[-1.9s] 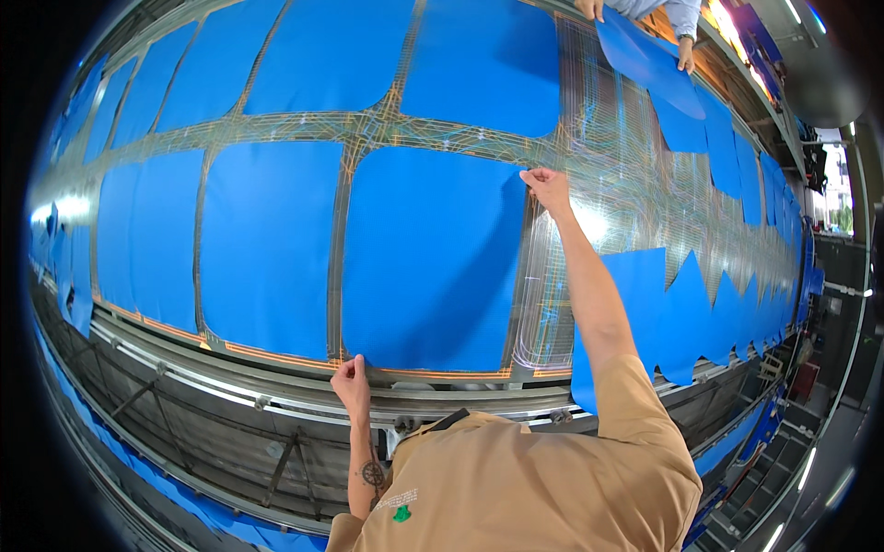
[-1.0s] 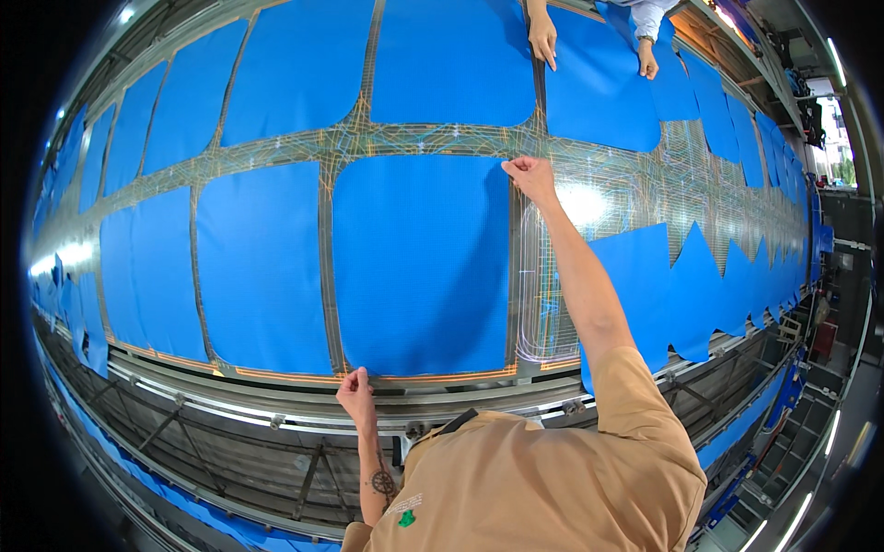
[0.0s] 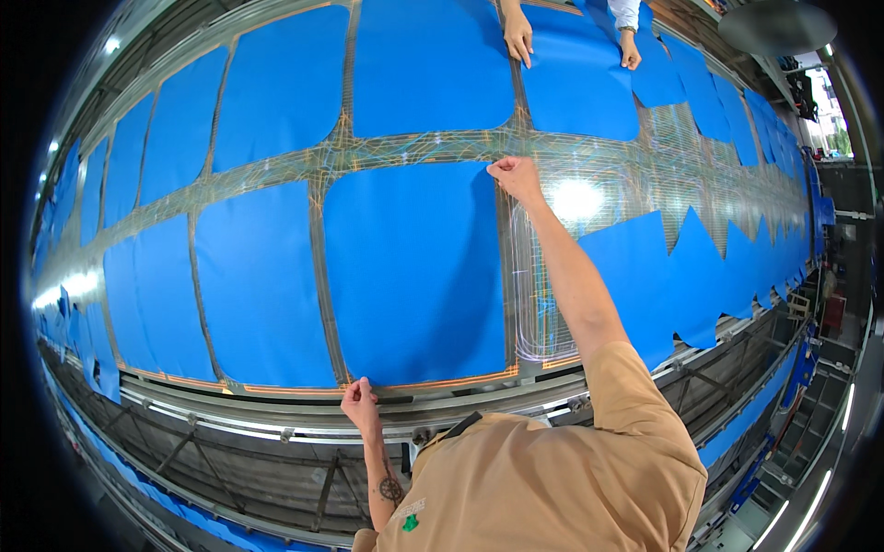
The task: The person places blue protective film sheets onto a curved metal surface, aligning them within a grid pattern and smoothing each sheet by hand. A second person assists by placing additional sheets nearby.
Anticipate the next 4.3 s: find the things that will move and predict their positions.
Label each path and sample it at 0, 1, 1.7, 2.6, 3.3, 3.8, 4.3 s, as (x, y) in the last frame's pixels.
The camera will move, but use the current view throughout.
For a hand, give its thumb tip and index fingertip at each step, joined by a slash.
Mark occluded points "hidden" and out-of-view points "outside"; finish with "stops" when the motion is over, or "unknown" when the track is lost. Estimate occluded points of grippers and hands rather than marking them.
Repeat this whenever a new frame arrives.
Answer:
left hand: (363, 379)/(367, 382) (378, 376)/(375, 377) (423, 304)/(413, 277) (369, 389)/(352, 371) (359, 368)/(350, 373) (364, 366)/(363, 368) (333, 352)/(324, 345)
right hand: (488, 168)/(494, 169) (497, 162)/(503, 163) (440, 330)/(423, 309) (412, 258)/(407, 225) (401, 294)/(393, 257) (394, 323)/(386, 286) (372, 288)/(366, 254)

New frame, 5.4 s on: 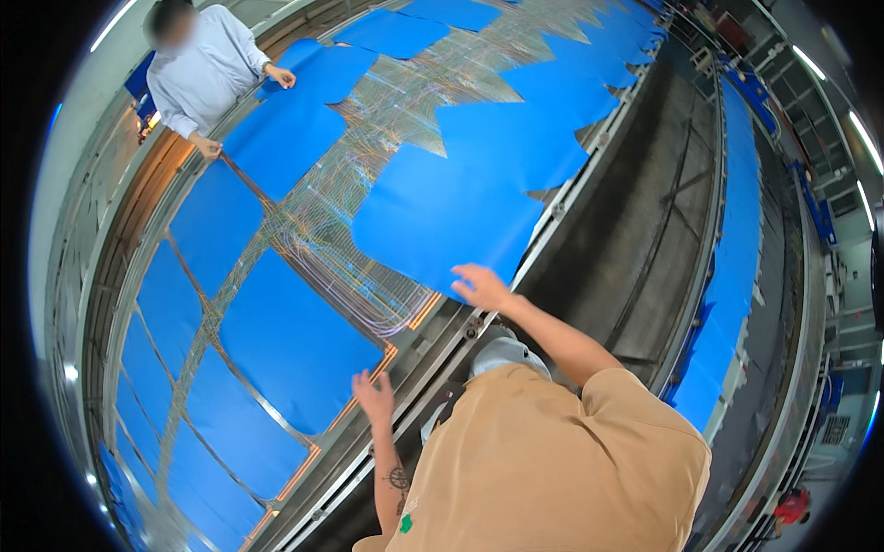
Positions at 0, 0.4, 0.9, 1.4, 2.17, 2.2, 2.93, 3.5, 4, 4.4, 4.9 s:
blue film sheet: (445, 221) (435, 236) (443, 230) (415, 215) (370, 244) (370, 244) (368, 244) (368, 244) (368, 243) (369, 244) (369, 237)
left hand: (387, 375)/(367, 369) (461, 302)/(456, 321) (483, 293)/(481, 294) (441, 310)/(445, 308) (389, 328)/(394, 332) (389, 329)/(395, 333) (385, 333)/(389, 334) (382, 333)/(390, 336) (383, 333)/(389, 335) (386, 339)/(390, 339) (407, 308)/(397, 306)
right hand: (456, 287)/(456, 272) (451, 178)/(460, 162) (424, 167)/(431, 167) (408, 133)/(425, 134) (358, 161)/(365, 163) stops

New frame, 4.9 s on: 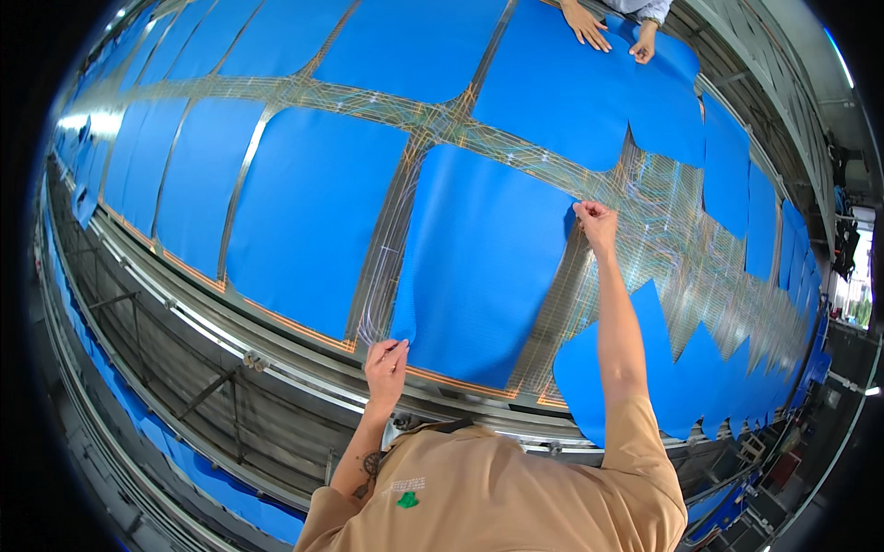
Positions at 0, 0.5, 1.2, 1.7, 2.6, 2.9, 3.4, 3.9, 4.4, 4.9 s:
left hand: (406, 351)/(404, 341) (376, 343)/(374, 344) (376, 338)/(374, 340) (380, 344)/(383, 347) (382, 343)/(385, 347) (382, 343)/(385, 348) (375, 342)/(377, 345) stops

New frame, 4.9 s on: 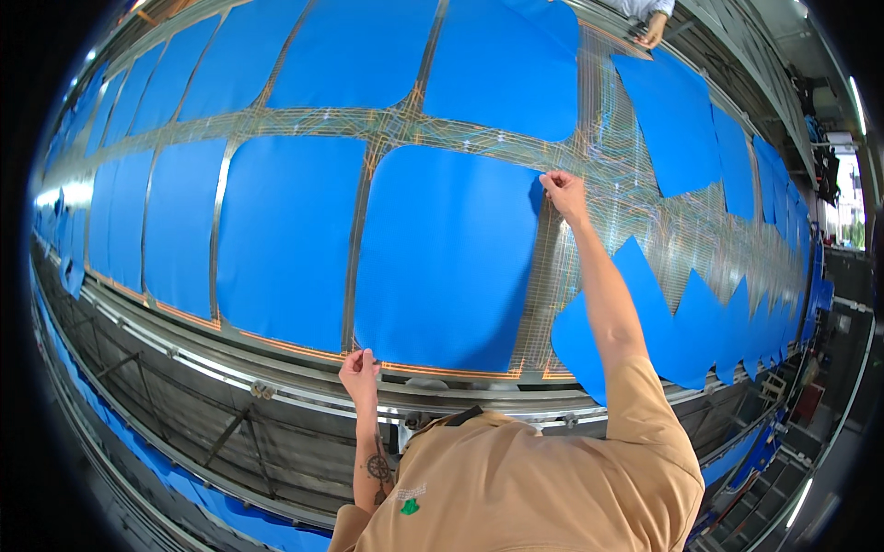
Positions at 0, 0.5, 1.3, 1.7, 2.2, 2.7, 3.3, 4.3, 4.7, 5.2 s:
right hand: (541, 176)/(543, 179) (520, 194)/(523, 193) (505, 202)/(508, 202) (493, 214)/(495, 210) (536, 177)/(540, 179) (536, 174)/(538, 179) (536, 173)/(540, 177) stops

